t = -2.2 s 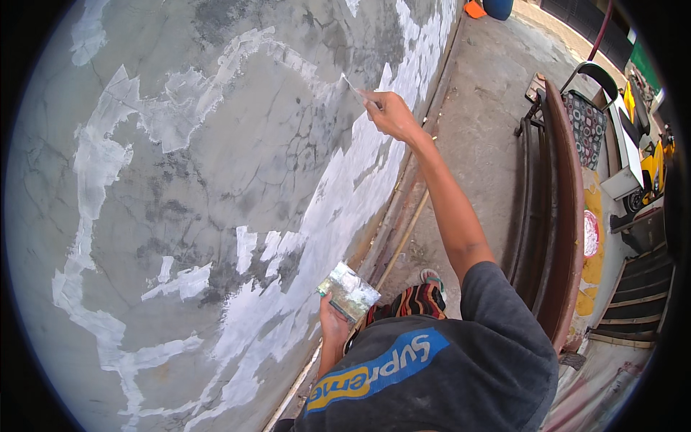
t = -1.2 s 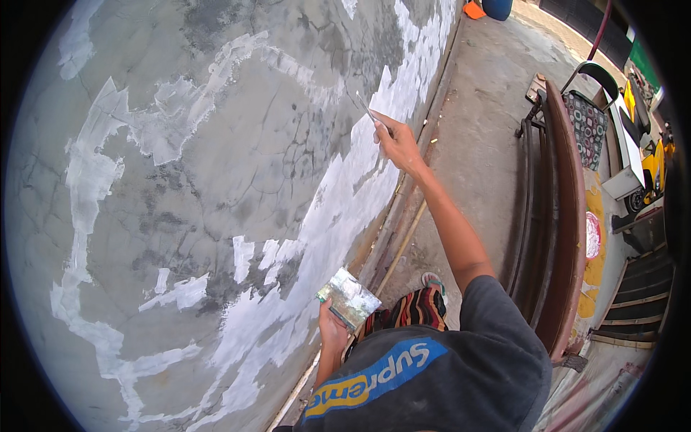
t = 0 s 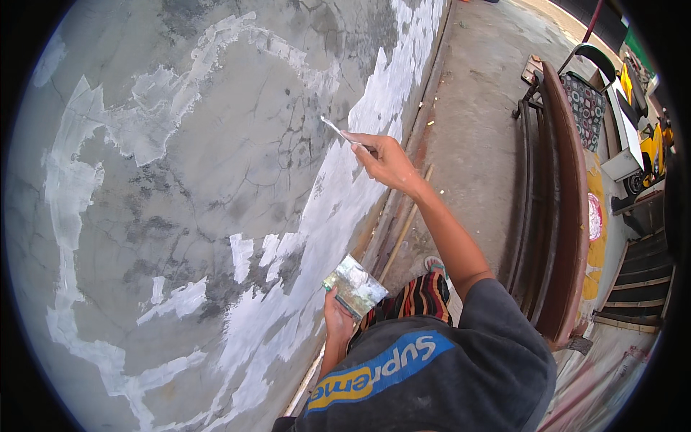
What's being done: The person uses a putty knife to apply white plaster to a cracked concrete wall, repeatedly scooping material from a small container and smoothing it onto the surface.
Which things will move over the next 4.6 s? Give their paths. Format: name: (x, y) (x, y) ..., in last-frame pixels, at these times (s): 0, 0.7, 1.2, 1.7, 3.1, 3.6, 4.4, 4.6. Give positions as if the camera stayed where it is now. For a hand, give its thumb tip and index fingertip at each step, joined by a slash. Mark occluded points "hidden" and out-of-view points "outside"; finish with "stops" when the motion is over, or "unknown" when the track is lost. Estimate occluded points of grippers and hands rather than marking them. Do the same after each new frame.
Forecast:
narrow putty knife with wooden handle: (348, 137) (334, 113) (341, 112) (339, 110) (394, 172) (421, 234) (423, 203) (377, 162)
wide plaster-covered scraper: (354, 288) (357, 295) (399, 273) (409, 272) (396, 274) (391, 264) (385, 278) (385, 296)
left hand: (332, 288)/(343, 276) (338, 297)/(345, 286) (382, 282)/(385, 270) (393, 287)/(393, 272) (386, 289)/(371, 275) (389, 277)/(360, 283) (382, 291)/(358, 289) (384, 307)/(361, 302)
right hand: (354, 145)/(345, 129) (348, 121)/(327, 109) (358, 116)/(334, 111) (357, 114)/(334, 108) (403, 176)/(381, 168) (443, 222)/(420, 232) (433, 198)/(415, 201) (390, 170)/(370, 162)

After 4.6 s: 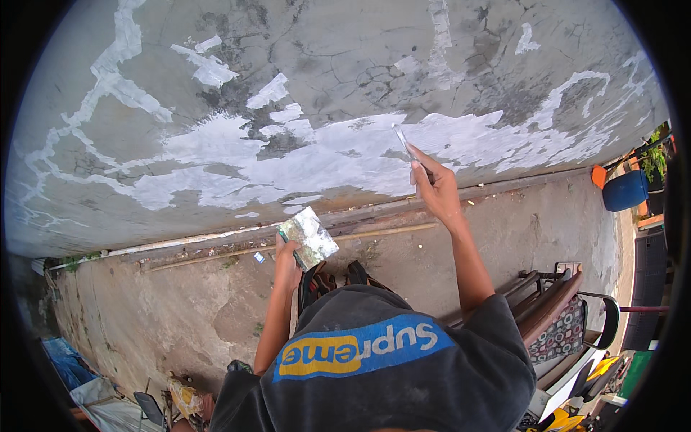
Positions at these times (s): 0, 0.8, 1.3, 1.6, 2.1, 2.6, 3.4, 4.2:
narrow putty knife with wooden handle: (410, 152) (376, 118) (377, 118) (385, 95) (414, 95) (402, 87) (383, 109) (357, 114)
wide plaster-covered scraper: (308, 239) (275, 216) (281, 218) (278, 217) stops
left hand: (299, 243)/(290, 223) (264, 216)/(267, 197) (268, 218)/(273, 197) (266, 216)/(271, 195) (263, 215)/(268, 194) (266, 217)/(271, 196) (259, 219)/(264, 198) (262, 217)/(270, 196)
right hand: (412, 166)/(407, 147) (372, 131)/(382, 110) (379, 126)/(387, 109) (371, 104)/(385, 90) (402, 106)/(409, 92) (390, 98)/(400, 84) (367, 117)/(382, 101) (352, 116)/(363, 103)

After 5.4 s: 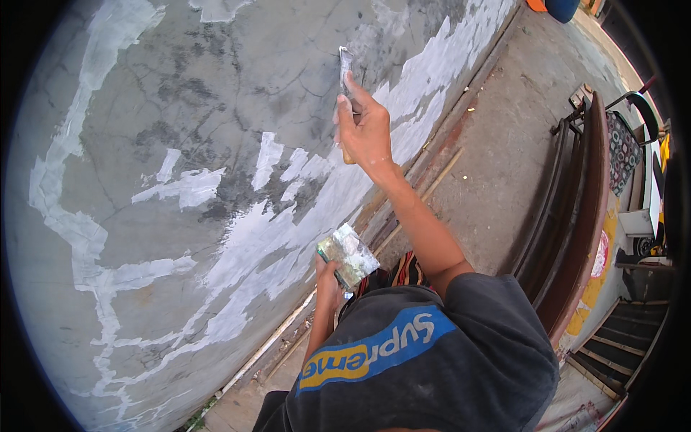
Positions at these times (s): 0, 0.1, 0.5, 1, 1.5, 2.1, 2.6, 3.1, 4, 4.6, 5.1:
narrow putty knife with wooden handle: (345, 95) (322, 110) (368, 90) (370, 103) (378, 111) (376, 105) (341, 114) (364, 111) (341, 124) (365, 129) (359, 128)
right hand: (337, 106)/(342, 79) (315, 126)/(324, 95) (360, 92)/(357, 72) (357, 104)/(355, 82) (368, 110)/(372, 90) (372, 108)/(370, 89) (333, 120)/(340, 96) (359, 110)/(358, 91) (335, 135)/(341, 112) (363, 125)/(359, 110) (356, 123)/(353, 108)

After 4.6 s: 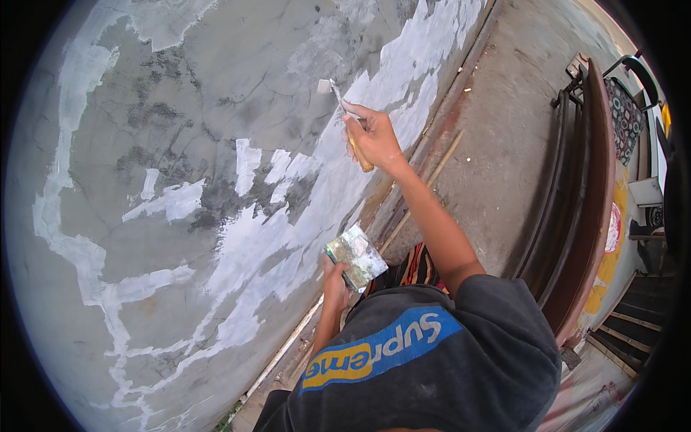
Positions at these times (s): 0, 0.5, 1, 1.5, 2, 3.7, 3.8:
narrow putty knife with wooden handle: (349, 121) (341, 120) (301, 143) (318, 143) (298, 132) (376, 228) (375, 236)
left hand: (346, 265)/(336, 242) (343, 268)/(334, 246) (344, 271)/(334, 249) (345, 266)/(335, 245) (341, 271)/(331, 249) (333, 256)/(334, 231) (335, 255)/(336, 231)
right hand: (345, 117)/(341, 102) (337, 115)/(334, 101) (295, 153)/(301, 124) (314, 145)/(310, 125) (296, 150)/(293, 122) (408, 222)/(375, 227) (405, 227)/(373, 234)

